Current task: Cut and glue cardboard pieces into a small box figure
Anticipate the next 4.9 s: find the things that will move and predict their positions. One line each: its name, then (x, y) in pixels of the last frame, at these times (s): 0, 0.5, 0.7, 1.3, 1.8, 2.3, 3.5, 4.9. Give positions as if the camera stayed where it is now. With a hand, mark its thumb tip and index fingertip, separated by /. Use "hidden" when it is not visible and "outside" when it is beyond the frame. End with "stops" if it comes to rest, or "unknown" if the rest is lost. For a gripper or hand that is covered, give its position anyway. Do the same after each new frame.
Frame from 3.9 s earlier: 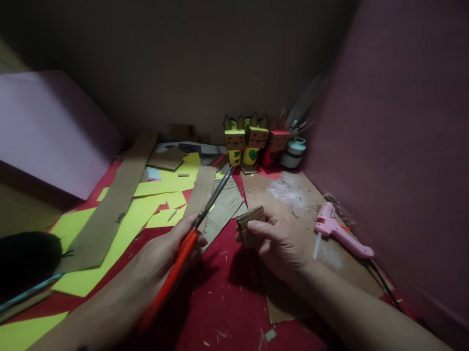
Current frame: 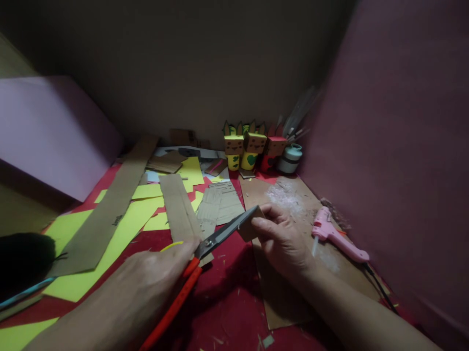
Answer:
red and yellow scissors: hidden hidden hidden (189, 221) (164, 217) (160, 222) stops
small folded cardboard piece: (250, 225) (246, 227) (247, 229) (242, 226) (243, 222) (237, 217) (248, 225) (244, 230)
right hand: (251, 220)/(256, 217) (248, 226)/(254, 221) (248, 224)/(253, 222) (252, 211)/(236, 212) (260, 222)/(249, 217) (243, 242)/(230, 205) (255, 243)/(248, 200) (246, 251)/(241, 211)

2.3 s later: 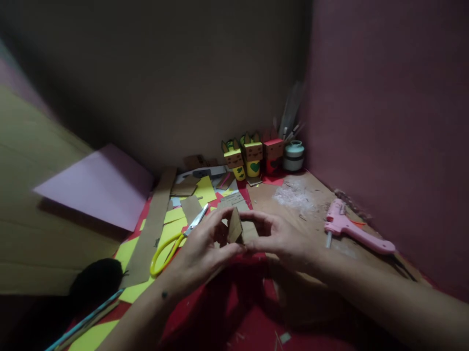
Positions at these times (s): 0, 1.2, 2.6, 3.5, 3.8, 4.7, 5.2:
small folded cardboard piece: (236, 227) (248, 232) (246, 237) (246, 239) (247, 237) (252, 244) (254, 235)
left hand: (245, 244)/(242, 212) (251, 249)/(247, 219) (239, 251)/(247, 222) (249, 256)/(248, 220) (245, 257)/(241, 220) (250, 266)/(250, 224) (241, 257)/(239, 218)
right hand: (240, 249)/(230, 217) (252, 248)/(245, 210) (250, 255)/(240, 221) (257, 253)/(242, 220) (254, 255)/(247, 206) (254, 244)/(243, 215) (255, 231)/(251, 217)

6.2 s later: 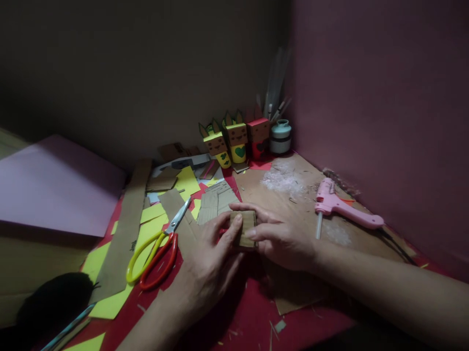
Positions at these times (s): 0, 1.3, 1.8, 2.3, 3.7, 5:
red and yellow scissors: (162, 238) (162, 238) (163, 239) (187, 273) (150, 248) (136, 255)
small folded cardboard piece: (244, 229) (229, 232) (233, 235) (236, 224) (234, 227) (239, 217)
left hand: (236, 251)/(245, 218) (166, 223)/(162, 210) (148, 267)/(155, 253) (178, 296)/(181, 297) (159, 266)/(148, 281) unknown
right hand: (248, 236)/(234, 207) (240, 234)/(249, 243) (244, 228)/(257, 238) (241, 228)/(246, 232) (242, 240)/(244, 238) (243, 232)/(240, 215)

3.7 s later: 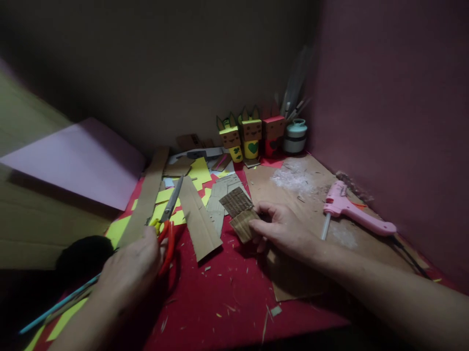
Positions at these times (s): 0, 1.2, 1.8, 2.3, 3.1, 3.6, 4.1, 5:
red and yellow scissors: (163, 224) (150, 229) stops
small folded cardboard piece: (240, 214) (246, 206) (243, 202) (243, 205) (243, 210) (252, 191) (255, 186) (241, 200)
creased cardboard strip: (199, 219) (199, 219) (199, 208) (208, 179) (206, 186) (223, 199) (232, 228) (238, 255)
right hand: (247, 227)/(249, 225) (249, 220)/(247, 205) (253, 222)/(254, 216) (251, 220)/(245, 215) (251, 224)/(250, 210) (258, 206)/(259, 191) (259, 208)/(259, 186) (250, 213)/(256, 198)

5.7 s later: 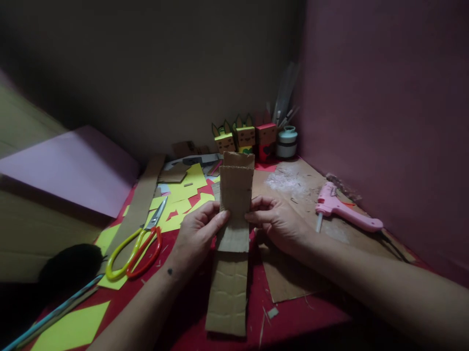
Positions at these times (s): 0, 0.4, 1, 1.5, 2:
small folded cardboard piece: (235, 208) (235, 210) (241, 219) (245, 222) (247, 216)
creased cardboard strip: (232, 255) (233, 258) (237, 267) (240, 274) (238, 268)
left hand: (235, 211)/(236, 212) (236, 214)/(233, 215) (241, 221)/(238, 221) (246, 224)/(242, 224) (255, 244)/(257, 234)
right hand: (244, 218)/(250, 210) (244, 219)/(249, 211) (242, 217)/(239, 207) (241, 212)/(235, 210) (243, 209)/(240, 206)

